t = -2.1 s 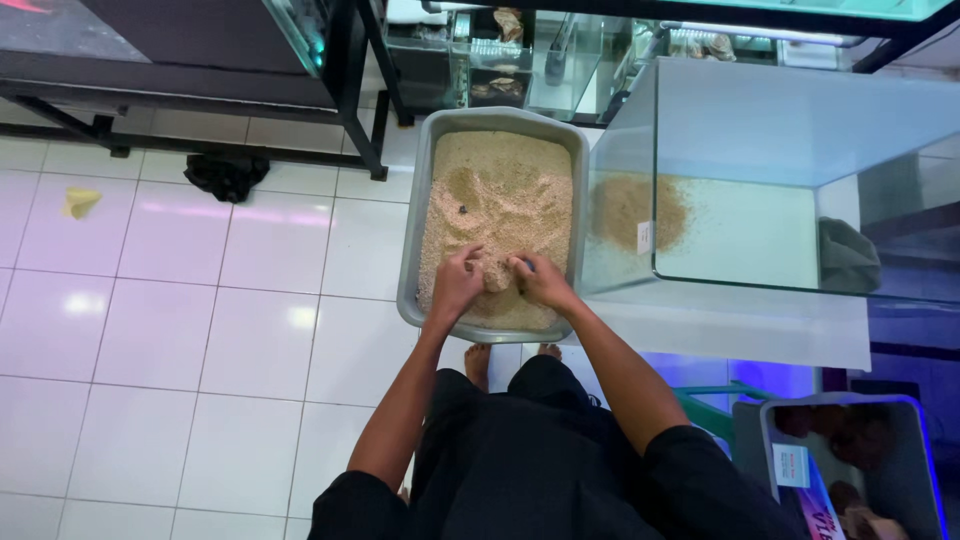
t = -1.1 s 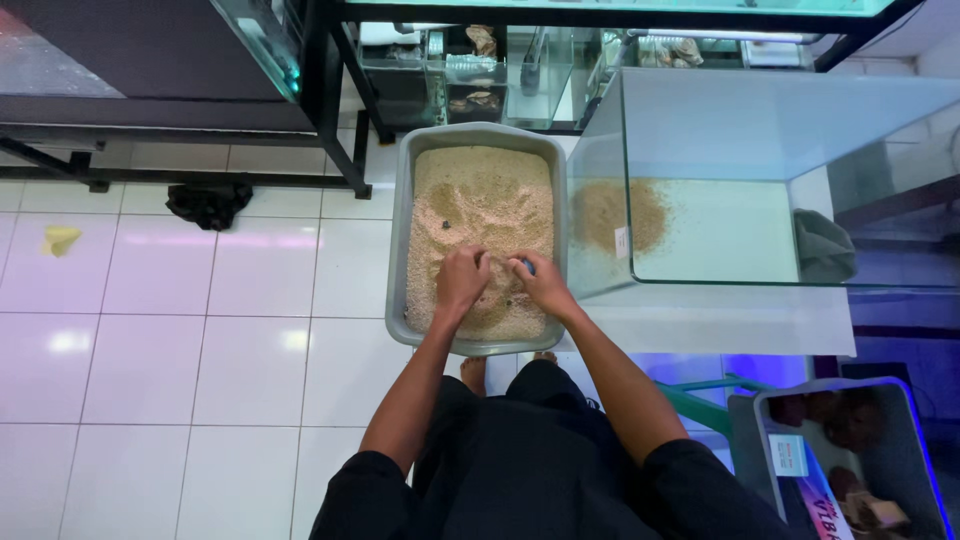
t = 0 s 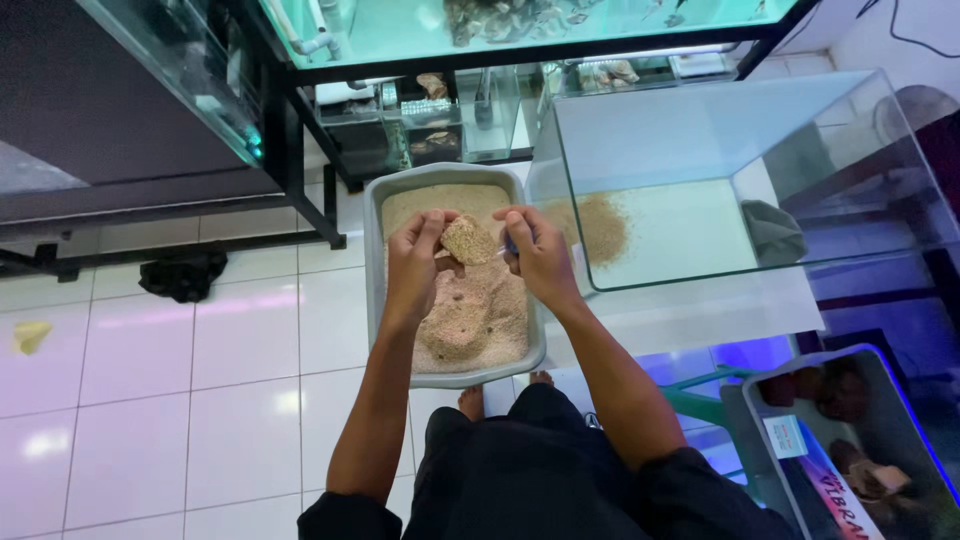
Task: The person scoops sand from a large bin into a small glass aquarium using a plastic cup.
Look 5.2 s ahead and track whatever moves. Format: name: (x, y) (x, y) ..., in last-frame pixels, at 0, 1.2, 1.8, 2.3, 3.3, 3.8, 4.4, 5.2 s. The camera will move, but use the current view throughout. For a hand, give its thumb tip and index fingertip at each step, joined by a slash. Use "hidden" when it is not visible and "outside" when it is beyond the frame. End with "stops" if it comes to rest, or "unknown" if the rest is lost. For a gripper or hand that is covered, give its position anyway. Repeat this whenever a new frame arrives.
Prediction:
clear plastic cup with blue handle: (470, 241) (791, 172) (786, 166) (604, 179) (451, 307) (457, 332) (455, 289) (512, 181)
left hand: (439, 212)/(454, 217) (783, 182)/(772, 150) (764, 168)/(763, 140) (570, 160)/(580, 148) (450, 342)/(428, 305) (451, 346)/(438, 324) (428, 285)/(428, 273) (480, 163)/(487, 157)
right hand: (517, 213)/(498, 219) (803, 166)/(816, 148) (811, 167)/(821, 153) (639, 174)/(629, 165) (463, 319)/(455, 295) (462, 337)/(464, 326) (477, 270)/(471, 278) (559, 156)/(535, 167)

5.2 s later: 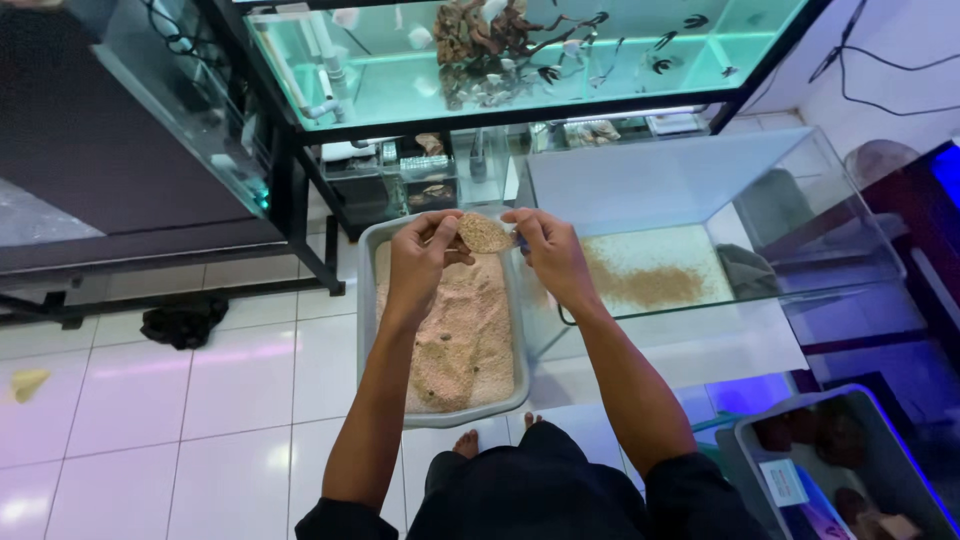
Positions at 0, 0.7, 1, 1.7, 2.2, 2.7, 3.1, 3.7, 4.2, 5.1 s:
clear plastic cup with blue handle: (483, 234) (637, 178) (677, 159) (803, 154) (705, 191) (511, 231) (424, 286) (432, 335) (427, 366) (434, 298)
left hand: (453, 218)/(460, 213) (623, 175)/(609, 158) (660, 169)/(653, 149) (729, 176)/(722, 154) (681, 180)/(680, 172) (480, 227)/(484, 220) (393, 294)/(398, 289) (422, 386)/(406, 352) (423, 378)/(404, 354) (405, 292)/(410, 296)
right hand: (524, 212)/(505, 221) (674, 157)/(660, 164) (693, 151)/(700, 144) (789, 167)/(807, 143) (741, 180)/(725, 179) (529, 231)/(526, 217) (438, 297)/(440, 272) (435, 354)/(436, 329) (433, 366)/(436, 361) (463, 276)/(449, 286)

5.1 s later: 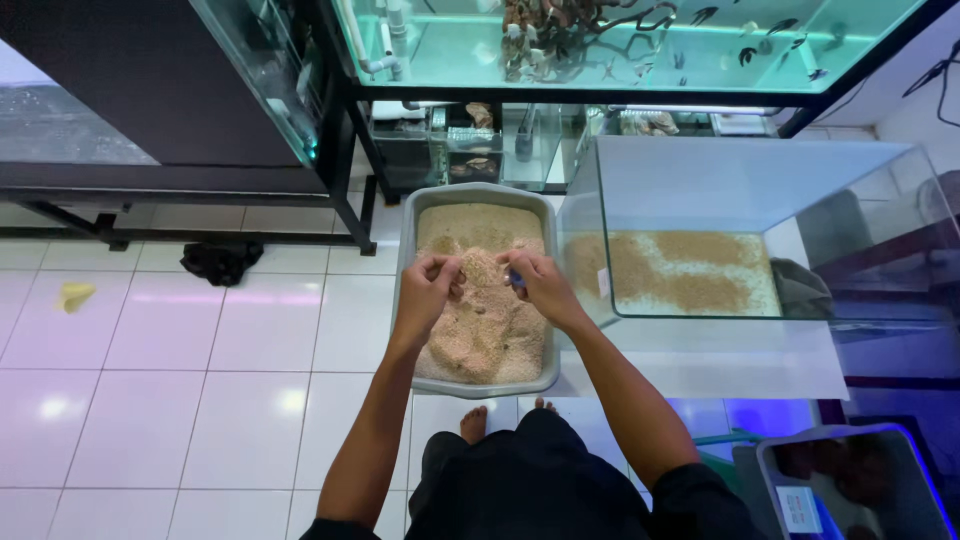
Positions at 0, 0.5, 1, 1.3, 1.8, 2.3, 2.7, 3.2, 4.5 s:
clear plastic cup with blue handle: (483, 270) (618, 193) (764, 205) (849, 226) (808, 196) (599, 195) (471, 245) (444, 284) (475, 268)
left hand: (456, 260)/(460, 264) (595, 172)/(595, 181) (738, 201)/(726, 190) (783, 219)/(779, 203) (781, 190)/(773, 175) (567, 183)/(567, 182) (448, 247)/(446, 237) (448, 349)/(436, 327) (446, 259)/(452, 255)
right hand: (515, 252)/(498, 260) (671, 181)/(639, 187) (787, 205)/(793, 189) (844, 238)/(869, 213) (830, 209)/(843, 192) (616, 207)/(614, 192) (481, 262)/(481, 231) (451, 299)/(445, 275) (505, 254)/(497, 276)

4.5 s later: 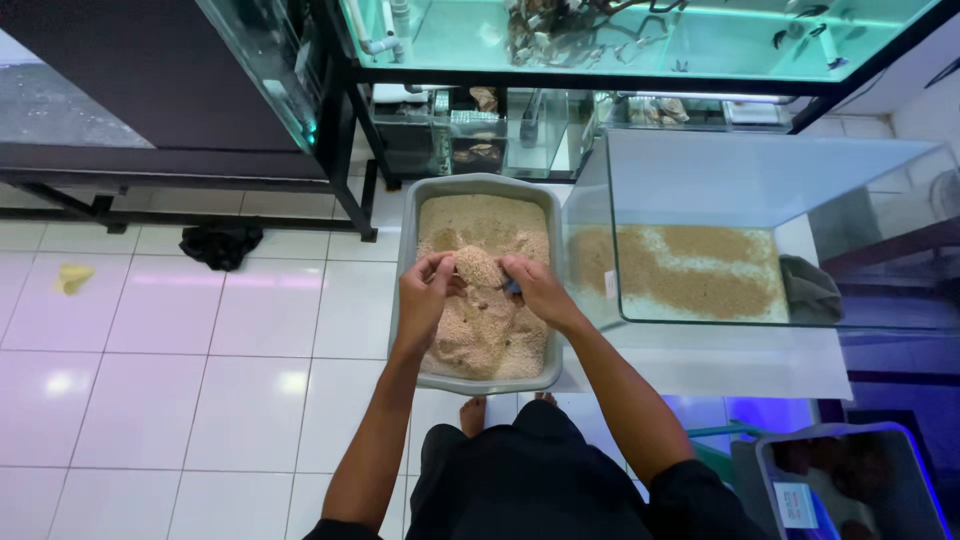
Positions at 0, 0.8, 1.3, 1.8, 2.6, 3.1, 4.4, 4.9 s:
clear plastic cup with blue handle: (477, 268) (739, 213) (783, 256) (863, 246) (571, 207) (452, 259) (461, 317) (482, 258)
left hand: (448, 259)/(454, 255) (711, 207)/(708, 190) (761, 254)/(758, 229) (780, 259)/(781, 231) (536, 198)/(540, 190) (441, 274)/(432, 261) (448, 310)/(447, 296) (455, 250)/(456, 242)
right hand: (508, 254)/(499, 276) (774, 212)/(760, 198) (794, 268)/(792, 245) (854, 261)/(876, 230) (591, 214)/(587, 193) (464, 272)/(462, 249) (474, 310)/(475, 322) (506, 244)/(511, 267)

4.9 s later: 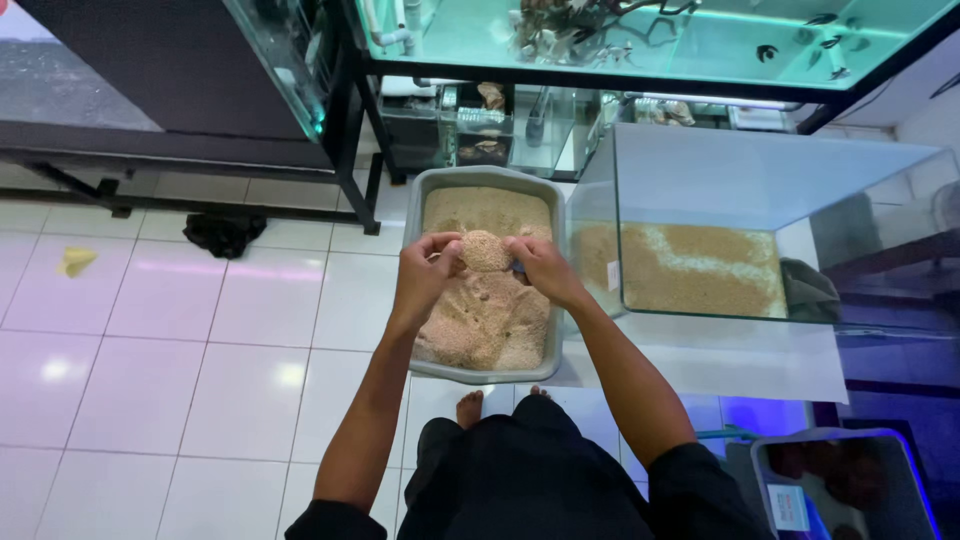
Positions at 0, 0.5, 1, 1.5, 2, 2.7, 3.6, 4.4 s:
clear plastic cup with blue handle: (483, 252) (589, 187) (740, 219) (853, 258) (916, 239) (712, 178) (461, 298) (458, 332)
left hand: (457, 242)/(459, 235) (561, 164)/(563, 157) (720, 214)/(715, 202) (810, 249)/(817, 237) (865, 258)/(875, 226) (683, 169)/(680, 156) (456, 316)/(445, 295) (456, 351)/(441, 329)
right hand: (507, 238)/(511, 261) (630, 168)/(615, 205) (775, 210)/(755, 205) (875, 267)/(874, 249) (905, 261)/(932, 231) (757, 177)/(729, 174) (475, 305)/(469, 284) (474, 342)/(476, 338)

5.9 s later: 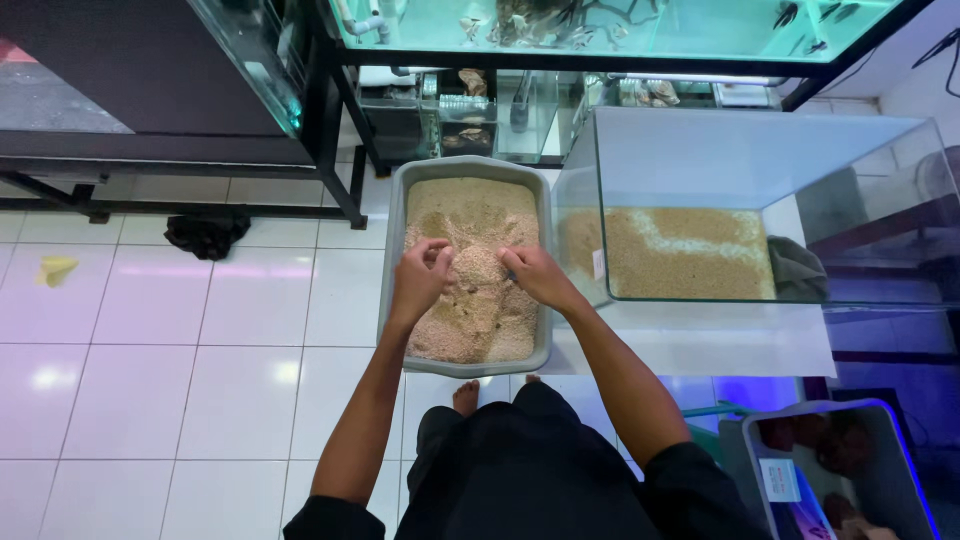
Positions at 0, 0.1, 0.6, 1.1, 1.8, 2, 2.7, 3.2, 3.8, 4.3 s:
clear plastic cup with blue handle: (475, 266) (477, 267) (494, 227) (645, 170) (678, 161) (671, 155) (764, 203) (801, 177) (584, 174) (477, 217)
left hand: (448, 251)/(447, 244) (448, 247)/(451, 246) (466, 210)/(474, 208) (624, 138)/(631, 138) (654, 156)/(650, 150) (655, 151)/(647, 145) (734, 173)/(724, 154) (755, 178)/(750, 149) (547, 156)/(560, 149) (431, 212)/(435, 204)
right hand: (501, 252)/(511, 275) (502, 250)/(512, 274) (526, 206)/(521, 242) (701, 152)/(657, 159) (676, 178)/(693, 154) (663, 171)/(685, 161) (761, 214)/(789, 191) (795, 194)/(819, 159) (598, 207)/(602, 156) (498, 237)/(498, 204)

